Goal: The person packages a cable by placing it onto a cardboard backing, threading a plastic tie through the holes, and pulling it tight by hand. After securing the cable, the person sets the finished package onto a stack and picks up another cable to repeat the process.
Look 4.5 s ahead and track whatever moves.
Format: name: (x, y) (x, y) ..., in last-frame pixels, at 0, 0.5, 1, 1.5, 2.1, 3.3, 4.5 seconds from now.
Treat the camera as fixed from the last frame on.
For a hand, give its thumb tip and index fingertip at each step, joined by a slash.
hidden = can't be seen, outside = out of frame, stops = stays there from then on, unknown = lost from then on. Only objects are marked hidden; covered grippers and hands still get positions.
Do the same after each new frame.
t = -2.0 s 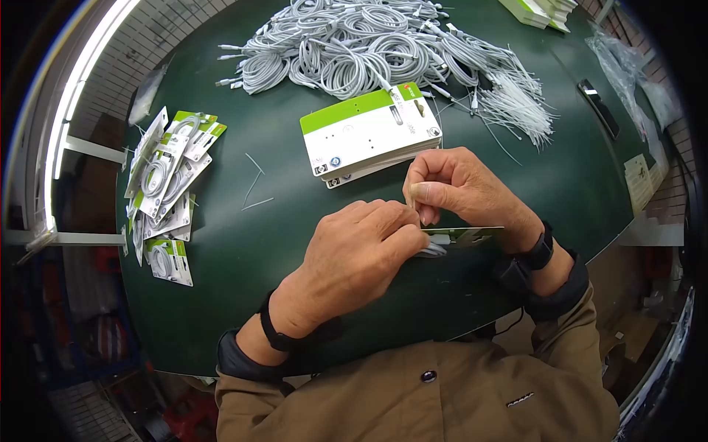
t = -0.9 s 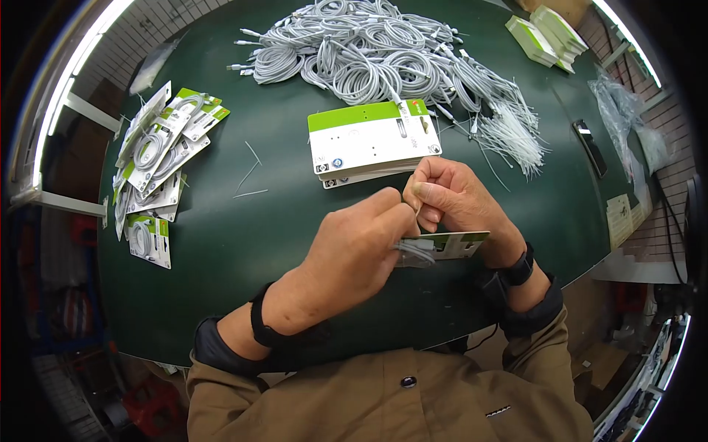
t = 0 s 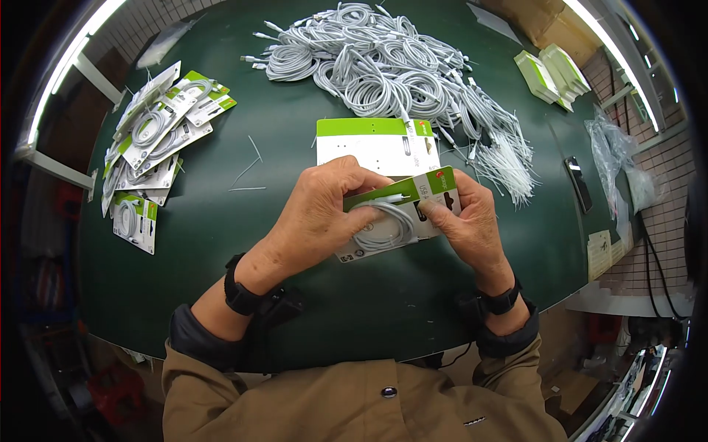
green and white backing card: (396, 215) (394, 207) (393, 204) (392, 207) (397, 219) (409, 195) (400, 193)
coiled white cable: (382, 224) (386, 213) (389, 211) (388, 216) (383, 223) (416, 191) (404, 189)
left hand: (378, 215)/(390, 176) (364, 201)/(364, 181) (368, 205)/(371, 181) (374, 206)/(375, 176) (375, 209)/(389, 184) (403, 233)/(411, 204) (396, 186)/(379, 138)
right hand: (420, 204)/(418, 180) (426, 187)/(441, 153) (407, 206)/(414, 181) (408, 205)/(406, 184) (419, 206)/(439, 166) (440, 172)/(421, 171) (431, 179)/(419, 162)

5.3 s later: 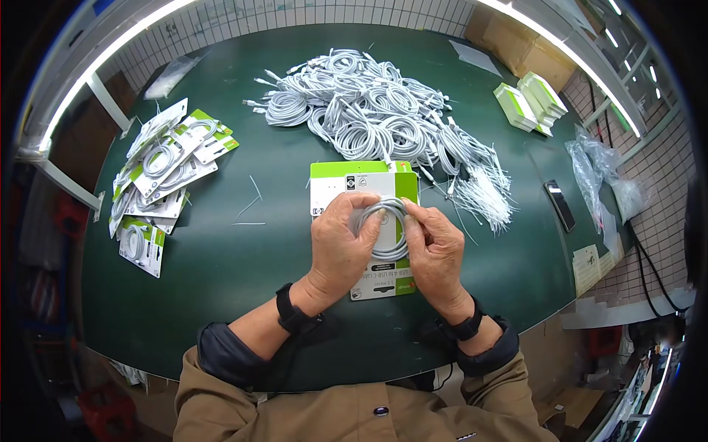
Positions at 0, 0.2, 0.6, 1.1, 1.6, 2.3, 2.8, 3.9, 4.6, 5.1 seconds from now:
green and white backing card: (382, 235) (382, 233) (378, 237) (379, 242) (385, 232) (378, 231) (379, 227) (340, 224) (347, 210) (349, 215)
coiled white cable: (385, 229) (385, 228) (380, 233) (382, 240) (387, 231) (373, 239) (374, 239) (350, 230) hidden hidden
white plastic zip tie: hidden hidden hidden hidden hidden hidden hidden (447, 215) (433, 221) (438, 236)
left hand: (378, 214)/(372, 201) (378, 212)/(372, 199) (378, 217)/(372, 204) (382, 223)/(374, 208) (381, 214)/(349, 158) (386, 221)/(362, 179) (370, 225)/(374, 200) (346, 243)/(325, 210) (354, 232)/(344, 219) (356, 240)/(345, 228)
right hand: (407, 219)/(404, 200) (404, 219)/(405, 198) (400, 221)/(397, 205) (396, 222)/(389, 209) (413, 216)/(424, 199) (386, 246)/(401, 219) (391, 242)/(405, 220) (453, 222)/(459, 224) (429, 221)/(427, 213) (424, 237)/(430, 229)

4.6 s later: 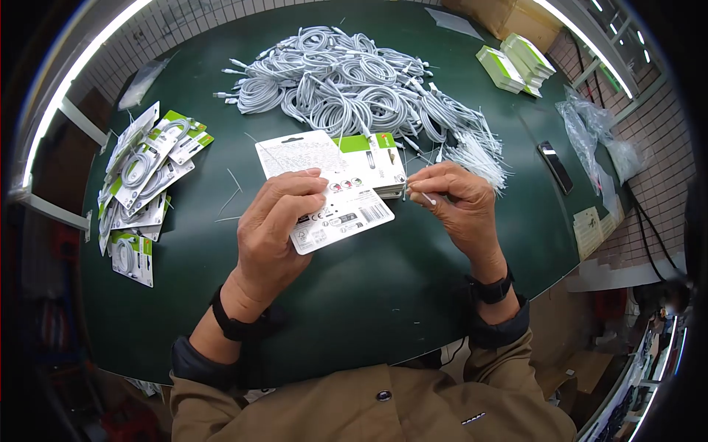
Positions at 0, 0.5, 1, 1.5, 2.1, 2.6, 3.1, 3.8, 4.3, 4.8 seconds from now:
green and white backing card: (323, 192) (327, 197) (330, 200) (330, 204) (332, 206) (325, 206) (311, 200) (370, 256) (359, 257) (325, 231)
coiled white cable: hidden hidden hidden hidden hidden hidden hidden (368, 277) (363, 266) (330, 232)
white plastic zip tie: (420, 193) (426, 211) (427, 235) (417, 231) (405, 238) (401, 251) (377, 242) (396, 196) (365, 208) (338, 220)
white plastic zip tie: hidden hidden (296, 158) (310, 161) (320, 160) (313, 164) (302, 158) hidden hidden hidden
left hand: (334, 215)/(319, 202) (338, 223)/(323, 212) (335, 227)/(329, 219) (348, 237)/(332, 225) (352, 243)/(334, 230) (357, 247)/(331, 235) (344, 238)/(325, 226) (362, 248)/(364, 240) (340, 215)/(356, 203) (299, 187)/(318, 175)
right hand: (416, 194)/(413, 185) (412, 213)/(416, 204) (398, 248)/(407, 230) (389, 241)/(396, 224) (381, 246)/(385, 231) (374, 252)/(374, 242) (356, 237)/(351, 231) (386, 215)/(385, 215) (368, 195)/(359, 194) (354, 228)/(338, 222)

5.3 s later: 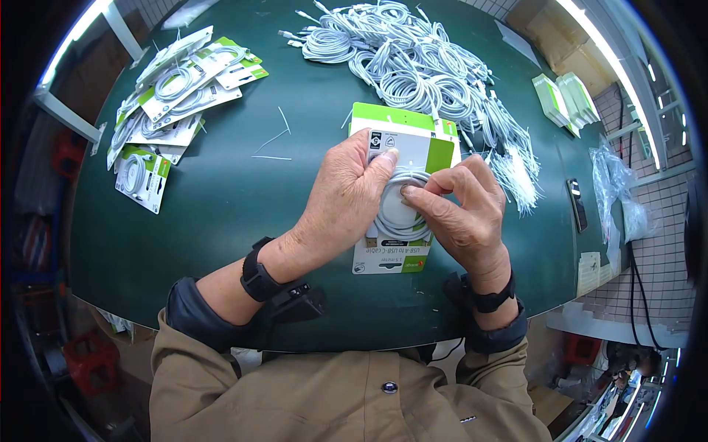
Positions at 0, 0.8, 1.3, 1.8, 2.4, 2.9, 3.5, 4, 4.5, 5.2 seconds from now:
green and white backing card: (399, 203) (410, 196) (414, 185) (411, 186) (412, 198) (402, 192) (412, 191) (419, 204) stops
coiled white cable: (403, 204) (412, 201) (420, 187) (417, 187) (409, 211) (406, 189) (413, 195) (420, 209) (418, 202) (414, 207)
white plastic zip tie: (405, 192) (421, 192) (432, 192) (429, 183) (419, 188) (412, 190) (434, 207) (456, 176) (430, 205) (418, 205)
left hand: (391, 153)/(404, 144) (424, 183)/(423, 157) (414, 171)/(422, 153) (408, 168)/(416, 149) (417, 176)/(426, 166) (403, 167)/(410, 150) (413, 170)/(420, 155) (421, 188)/(423, 160) (418, 182)/(420, 157) (415, 184)/(419, 163)
right hand: (422, 201)/(412, 193) (424, 185)/(437, 184) (430, 204)/(446, 207) (439, 224)/(453, 206) (428, 187)/(422, 167) (431, 203)/(423, 196) (424, 193)/(434, 186) (440, 184)/(458, 183) (420, 213)/(432, 214) (413, 215)/(420, 210)

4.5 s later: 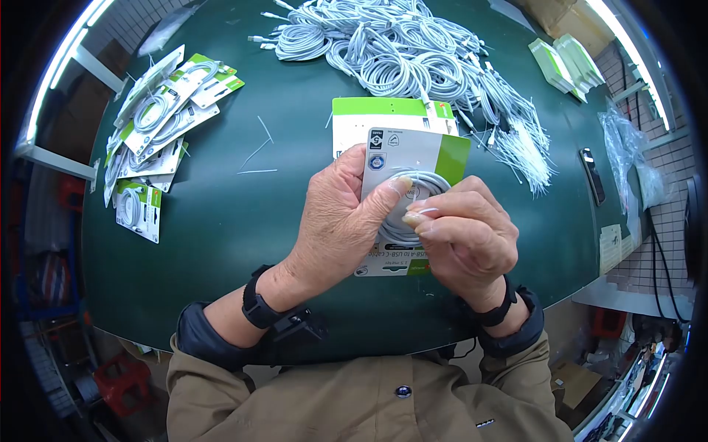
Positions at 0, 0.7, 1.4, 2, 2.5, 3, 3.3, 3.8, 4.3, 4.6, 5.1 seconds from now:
white plastic zip tie: (421, 209) (407, 211) (450, 161) (430, 181) (446, 174) (445, 202) (447, 202) (449, 202) (447, 197) (445, 196) (431, 200)
left hand: (406, 183)/(407, 152) (404, 185)/(407, 159) (403, 192)/(409, 159) (409, 192)/(412, 157) stops
right hand: (412, 218)/(422, 222) (405, 221)/(408, 219) (433, 183)/(438, 170) (430, 206)/(428, 196) (441, 193)/(450, 188) (441, 194)/(456, 188) (441, 192)/(457, 188) (440, 190)/(458, 183) (441, 185)/(456, 178) (441, 181)/(454, 177) (430, 189)/(435, 181)

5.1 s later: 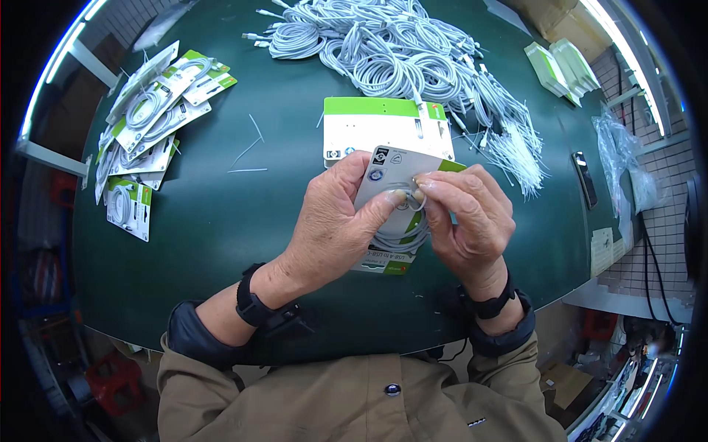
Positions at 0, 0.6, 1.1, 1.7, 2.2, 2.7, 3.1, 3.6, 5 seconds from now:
green and white backing card: (400, 210) (407, 210) (427, 232) (425, 232) (414, 239) (383, 243) (385, 221) (392, 194) (411, 158)
coiled white cable: (399, 219) (407, 221) (426, 246) (424, 247) (413, 254) (384, 252) (393, 223) (380, 198) (409, 182)
white plastic zip tie: (421, 202) (421, 198) (434, 230) (441, 193) (418, 194) hidden hidden hidden hidden
left hand: (399, 197)/(400, 163) (400, 198)/(402, 159) (417, 232)/(420, 199) (411, 232)/(416, 201) (421, 236)/(405, 208) (412, 228)/(396, 192) (394, 221)/(386, 163) (359, 180)/(371, 154) (387, 171)/(396, 137)
right hand: (420, 191)/(426, 183) (481, 153)/(477, 136) (442, 200)/(430, 198) (455, 169)/(451, 178) (424, 176)/(435, 179) (462, 159)/(457, 139) (425, 192)/(423, 140) (424, 207)/(419, 153) (430, 180)/(433, 144)

